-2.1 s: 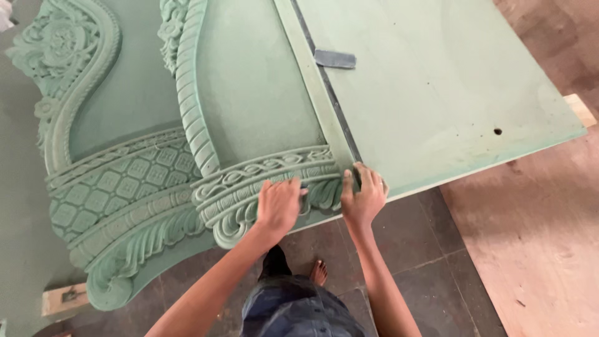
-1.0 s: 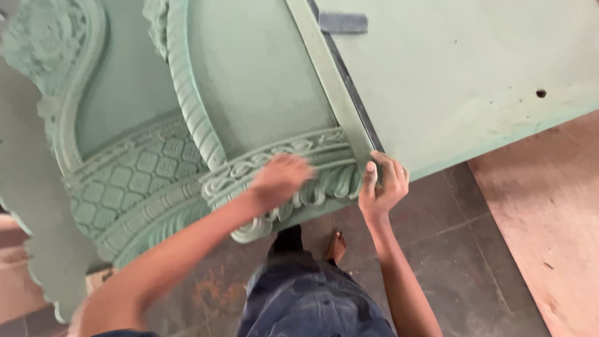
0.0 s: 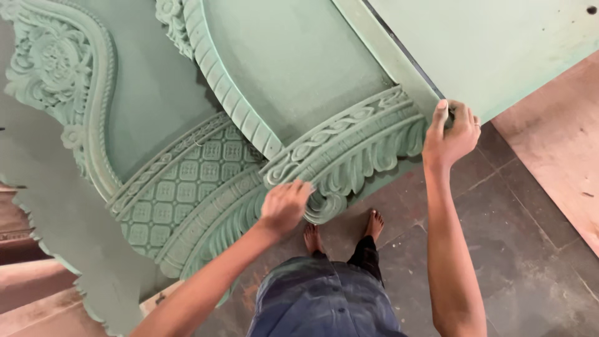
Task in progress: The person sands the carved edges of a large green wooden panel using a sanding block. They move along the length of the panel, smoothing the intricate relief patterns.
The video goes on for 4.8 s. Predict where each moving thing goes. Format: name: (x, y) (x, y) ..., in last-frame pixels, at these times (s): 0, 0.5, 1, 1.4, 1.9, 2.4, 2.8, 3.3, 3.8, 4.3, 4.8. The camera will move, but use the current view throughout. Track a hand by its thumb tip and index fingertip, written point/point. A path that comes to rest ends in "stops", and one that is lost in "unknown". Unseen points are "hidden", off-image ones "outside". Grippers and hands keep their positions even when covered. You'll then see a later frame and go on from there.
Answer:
dark gray folded sandpaper: (309, 188) (289, 200) (345, 140) (327, 169) (409, 114) (373, 131) (334, 159) (307, 176) (344, 131) (393, 126) (417, 115)
left hand: (312, 183)/(313, 177) (286, 212)/(277, 214) (345, 148)/(343, 129) (306, 186)/(324, 169) (370, 139)/(403, 113) (365, 133)/(389, 113) (319, 166)/(341, 145) (314, 191)/(315, 164) (344, 182)/(348, 146) (389, 169)/(394, 131) (402, 163)/(411, 125)
right hand: (443, 98)/(443, 104) (437, 101)/(438, 104) (442, 103)/(441, 100) (445, 104)/(445, 99) (447, 102)/(445, 97) (450, 96)/(447, 96) (448, 96)/(447, 96) (445, 99)/(444, 100) (451, 102)/(445, 100) (464, 105)/(446, 96) (471, 105)/(443, 99)

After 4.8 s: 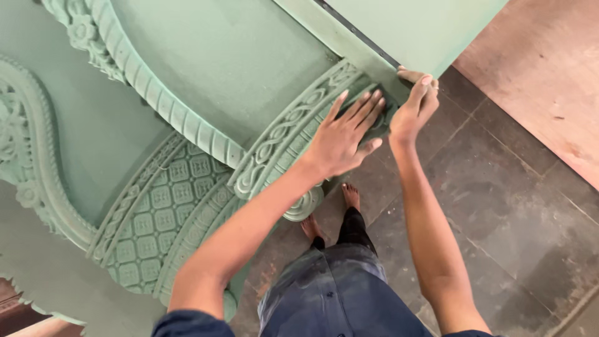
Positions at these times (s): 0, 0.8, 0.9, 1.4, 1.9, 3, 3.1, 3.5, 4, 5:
dark gray folded sandpaper: (377, 95) (299, 183) (293, 197) (299, 194) (296, 212) (403, 82) (400, 84) (384, 100) (378, 137) (355, 152)
left hand: (373, 147)/(374, 107) (317, 225)/(291, 191) (315, 232)/(292, 197) (309, 215)/(307, 189) (287, 228)/(291, 214) (317, 163)/(310, 147) (319, 162)/(310, 147) (314, 162)/(306, 148) (314, 163)/(305, 148) (311, 165)/(298, 149)
right hand: (428, 75)/(400, 73) (422, 74)/(400, 75) (422, 70)/(400, 72) (417, 68)/(401, 68) (372, 155)/(374, 141) (399, 121)/(360, 107) (401, 122)/(359, 104) (383, 121)/(353, 102) (365, 144)/(341, 124) (359, 165)/(332, 139)

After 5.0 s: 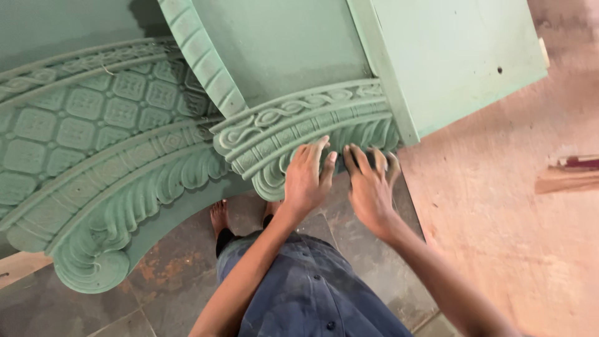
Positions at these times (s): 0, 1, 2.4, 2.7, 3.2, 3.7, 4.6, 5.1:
dark gray folded sandpaper: (363, 160) (362, 156) (336, 162) (340, 146) (337, 140) (336, 165) (335, 163) (333, 149)
left hand: (333, 155)/(327, 135) (319, 149)/(304, 128) (303, 153)/(299, 130) (311, 150)/(305, 128) (309, 152)/(305, 133) (310, 148)/(305, 126) (313, 152)/(303, 126) (303, 153)/(297, 126)
right hand: (360, 173)/(348, 140) (342, 177)/(335, 143) (326, 176)/(340, 156) (328, 164)/(345, 147) (324, 167)/(345, 149) (326, 177)/(342, 156) (324, 175)/(340, 150) (313, 184)/(333, 151)

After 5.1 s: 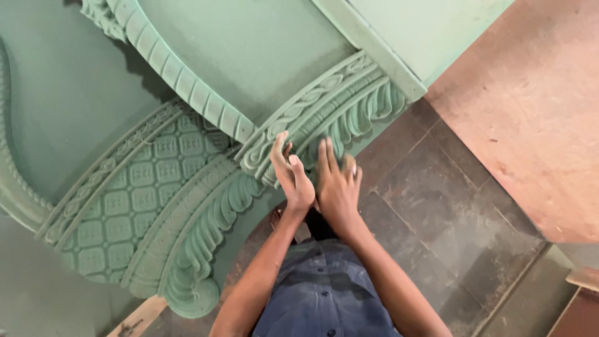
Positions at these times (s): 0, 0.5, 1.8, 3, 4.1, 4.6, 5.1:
dark gray folded sandpaper: (325, 147) (319, 162) (332, 148) (318, 169) (328, 155) (332, 139) (336, 130)
left hand: (291, 162)/(281, 140) (283, 164)/(279, 138) (273, 164)/(265, 140) (278, 160)/(274, 137) (337, 158)/(317, 161) (344, 139)/(326, 136) (344, 137)/(325, 141)
right hand: (318, 184)/(324, 149) (317, 185)/(318, 156) (342, 173)/(315, 149) (326, 194)/(317, 155) (374, 129)/(380, 114) (367, 129)/(376, 111) (366, 132)/(374, 114)

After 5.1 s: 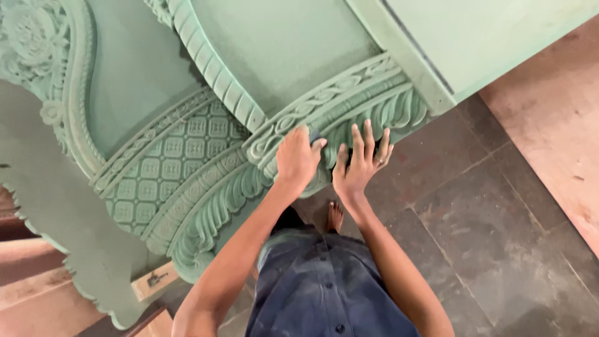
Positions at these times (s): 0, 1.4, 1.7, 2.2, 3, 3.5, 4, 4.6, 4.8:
dark gray folded sandpaper: (314, 137) (321, 143) (321, 135) (296, 159) (300, 152) (298, 142) (293, 162) (270, 177) (284, 160)
left hand: (321, 145)/(302, 146) (331, 146)/(317, 151) (327, 142)/(315, 148) (308, 159)/(296, 162) (308, 153)/(295, 155) (305, 149)/(290, 151) (303, 155)/(291, 152) (268, 169)/(270, 170) (280, 167)/(284, 179)
right hand: (344, 143)/(354, 125) (346, 144)/(356, 126) (344, 145)/(355, 128) (344, 146)/(354, 128) (341, 146)/(353, 127) (339, 145)/(353, 126) (343, 147)/(354, 128) (282, 191)/(288, 167) (281, 193)/(286, 161)

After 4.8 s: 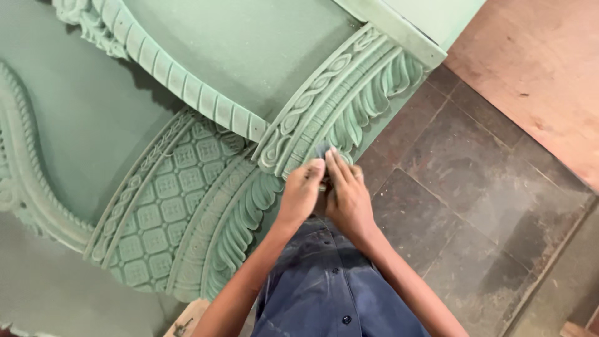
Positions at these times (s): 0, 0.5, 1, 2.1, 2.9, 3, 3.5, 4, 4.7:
dark gray folded sandpaper: (322, 152) (330, 152) (329, 141) (330, 162) (323, 167) (318, 163) (321, 172) (341, 177) (333, 181)
left hand: (322, 160)/(324, 171) (313, 170)/(303, 153) (312, 176)/(306, 155) (303, 186)/(303, 170) (299, 184)/(297, 169) (301, 184)/(299, 168) (301, 183)/(299, 167) (297, 183)/(295, 168) (298, 181)/(289, 165)
right hand: (330, 186)/(327, 152) (325, 173)/(332, 142) (322, 182)/(328, 148) (320, 185)/(325, 159) (321, 187)/(325, 159) (320, 188)/(324, 161) (325, 194)/(321, 167) (342, 192)/(325, 168) (341, 201)/(324, 178)

